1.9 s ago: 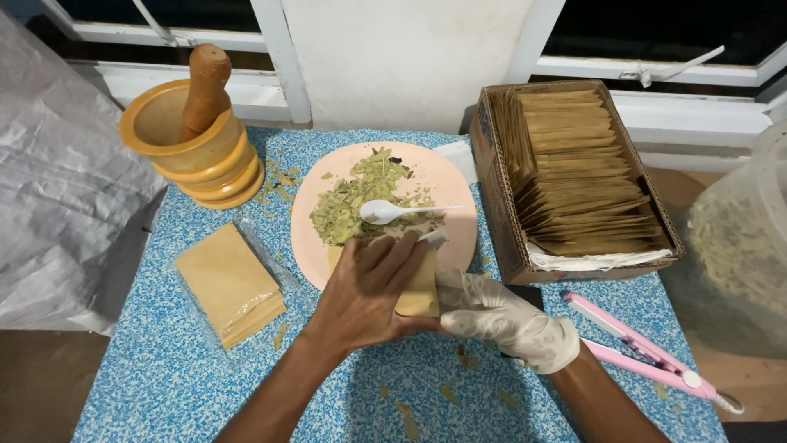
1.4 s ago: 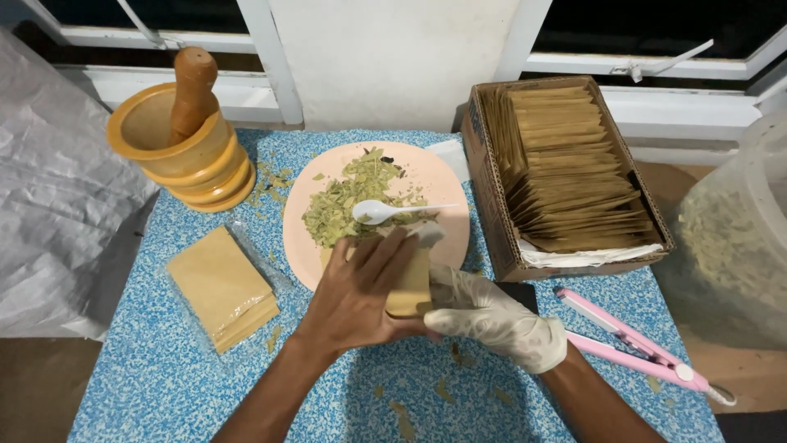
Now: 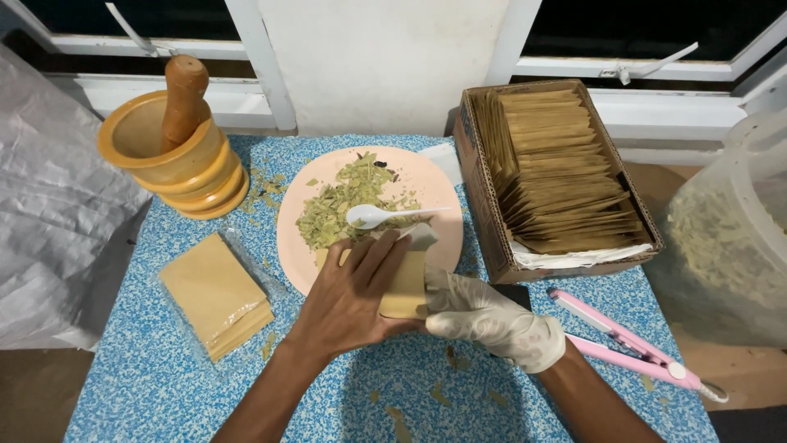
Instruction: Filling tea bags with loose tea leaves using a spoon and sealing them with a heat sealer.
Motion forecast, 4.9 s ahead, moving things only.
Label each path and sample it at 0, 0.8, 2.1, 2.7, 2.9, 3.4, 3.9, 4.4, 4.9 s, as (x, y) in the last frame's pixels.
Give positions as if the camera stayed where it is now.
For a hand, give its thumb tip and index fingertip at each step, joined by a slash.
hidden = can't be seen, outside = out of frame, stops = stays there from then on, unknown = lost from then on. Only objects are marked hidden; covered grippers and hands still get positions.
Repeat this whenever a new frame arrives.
brown kraft paper pouch: (397, 284) (400, 289) (411, 309) (385, 268) stops
white filled tea bags: (421, 236) (420, 246) (432, 261) (472, 235) (461, 244) (444, 257) (441, 261) stops
left hand: (431, 332)/(408, 241) (431, 324)/(413, 251) (438, 347)/(432, 269) (422, 305)/(387, 229) (425, 305)/(391, 233) (423, 300)/(387, 229) (421, 296)/(384, 226) (422, 302)/(388, 230) (421, 299)/(389, 232)
right hand: (408, 330)/(382, 270) (396, 334)/(383, 297) (439, 271)/(441, 238) (464, 251)/(480, 222) (438, 257)/(460, 220) (415, 268)/(435, 234) (413, 294)/(432, 243) (417, 287)/(429, 242) (417, 285)/(433, 251)

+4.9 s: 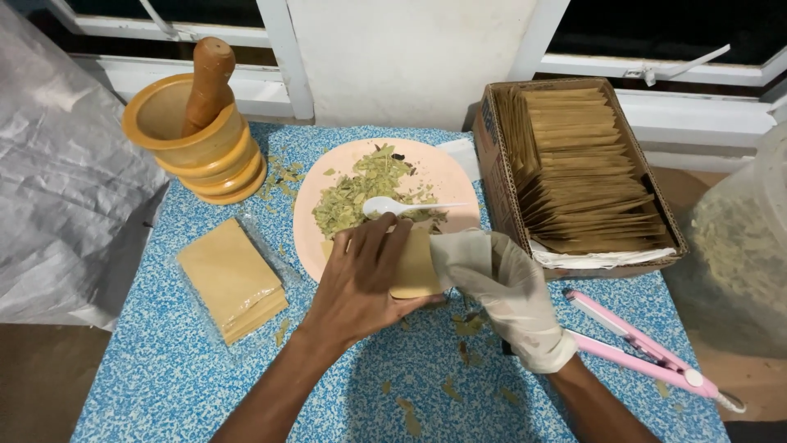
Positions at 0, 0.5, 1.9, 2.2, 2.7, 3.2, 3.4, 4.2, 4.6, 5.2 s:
left hand: (438, 294)/(409, 225) (439, 298)/(412, 227) (448, 316)/(423, 236) (447, 315)/(421, 233) (450, 316)/(422, 235) (447, 312)/(420, 234) (446, 312)/(419, 234) (449, 318)/(422, 233) stops
right hand: (436, 280)/(453, 247) (454, 267)/(461, 244) (446, 276)/(455, 259) (461, 259)/(451, 260) (442, 279)/(445, 260) (447, 273)/(447, 254) (443, 276)/(447, 252) (444, 265)/(449, 256) (435, 268)/(444, 258) (441, 274)/(447, 265)

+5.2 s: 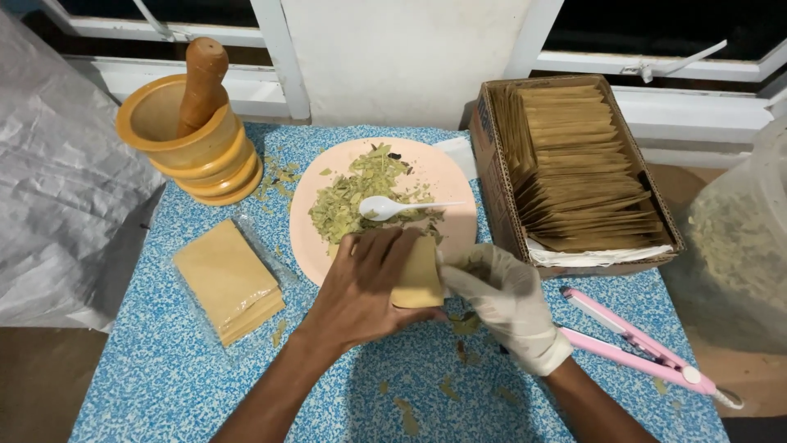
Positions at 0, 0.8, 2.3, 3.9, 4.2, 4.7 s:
brown kraft paper pouch: (411, 274) (420, 295) (423, 299) (430, 311) (428, 307) (425, 300)
left hand: (447, 318)/(419, 232) (443, 358)/(436, 251) (450, 368)/(448, 255) (452, 374)/(452, 274) (449, 370)/(448, 270) (449, 364)/(445, 262)
right hand: (438, 273)/(444, 264) (471, 305)/(457, 287) (481, 307)/(483, 310) (526, 314)/(506, 303) (466, 340)/(461, 333) (459, 333)/(444, 323)

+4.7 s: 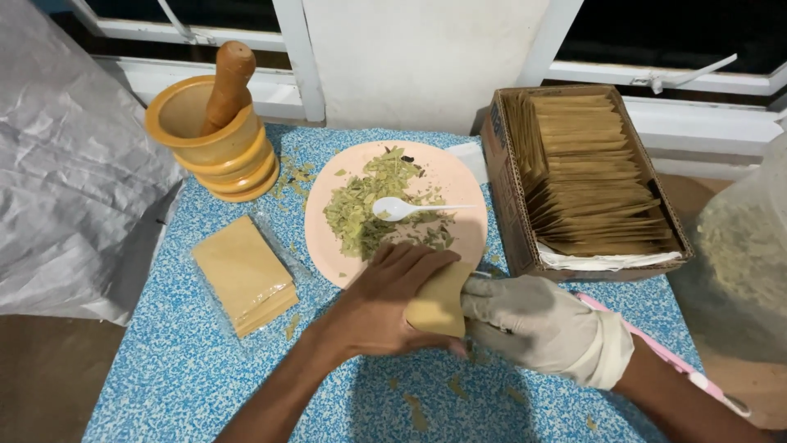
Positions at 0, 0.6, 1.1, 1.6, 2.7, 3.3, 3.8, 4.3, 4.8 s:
brown kraft paper pouch: (435, 300) (436, 298) (424, 285) (424, 281) (417, 270) (426, 284) stops
left hand: (458, 363)/(456, 263) (459, 358)/(454, 260) (449, 340)/(440, 246) (450, 332)/(435, 244) (446, 316)/(422, 234) (453, 326)/(436, 245) stops
right hand: (468, 334)/(453, 324) (470, 314)/(458, 324) (478, 305)/(462, 287) (472, 277)/(469, 255) (463, 315)/(443, 293) (461, 320)/(464, 284) (471, 318)/(454, 275) (482, 315)/(448, 274) (494, 311)/(454, 281)

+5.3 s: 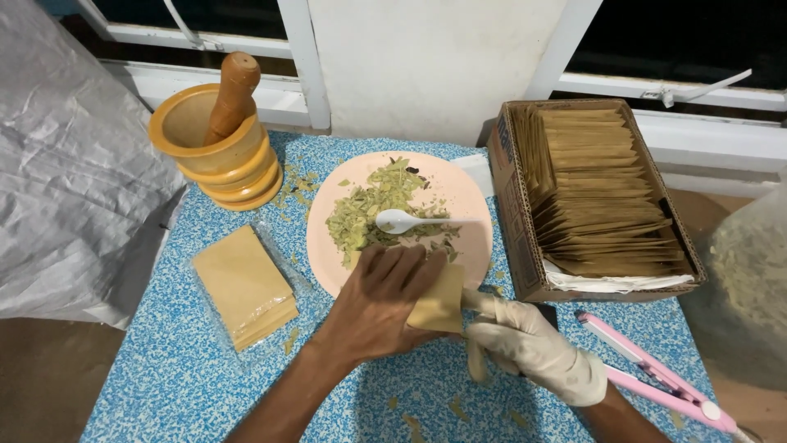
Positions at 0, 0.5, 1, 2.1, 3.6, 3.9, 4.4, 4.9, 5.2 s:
brown kraft paper pouch: (433, 299) (431, 295) (432, 303) (440, 313) (445, 323) stops
left hand: (457, 340)/(439, 260) (455, 333)/(433, 255) (454, 346)/(442, 263) (459, 362)/(452, 271) (461, 375)/(457, 284) (461, 375)/(457, 286) (463, 377)/(459, 287) stops
right hand: (470, 330)/(440, 292) (478, 319)/(459, 302) (471, 328)/(462, 308) (465, 336)/(456, 330) (457, 360)/(454, 306) (455, 355)/(453, 320) (463, 358)/(461, 310) stops

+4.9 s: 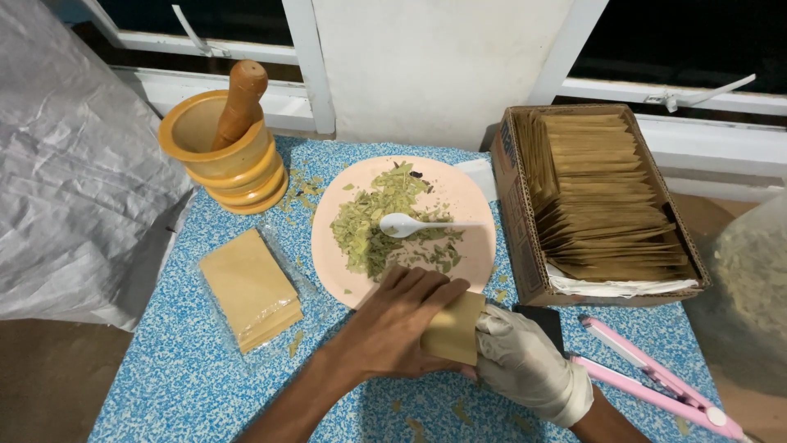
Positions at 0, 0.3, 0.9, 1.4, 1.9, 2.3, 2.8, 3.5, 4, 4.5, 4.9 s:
brown kraft paper pouch: (450, 329) (450, 329) (449, 330) (454, 334) (457, 337) (455, 336) (447, 325) (434, 310) stops
left hand: (466, 382)/(462, 291) (467, 385)/(462, 291) (467, 386)/(463, 291) (469, 389)/(469, 295) (470, 390)/(470, 299) (468, 388)/(469, 298) (465, 379)/(458, 287) (459, 354)/(444, 271) (461, 355)/(447, 270) (461, 352)/(446, 267) (458, 349)/(444, 265)
right hand: (471, 362)/(465, 306) (468, 361)/(466, 308) (463, 364)/(461, 332) (464, 364)/(461, 325) (466, 371)/(465, 326) (463, 376)/(465, 330) (469, 349)/(458, 329) (464, 344)/(458, 317) (464, 343)/(459, 316) (470, 339)/(460, 318) (483, 332)/(469, 315)

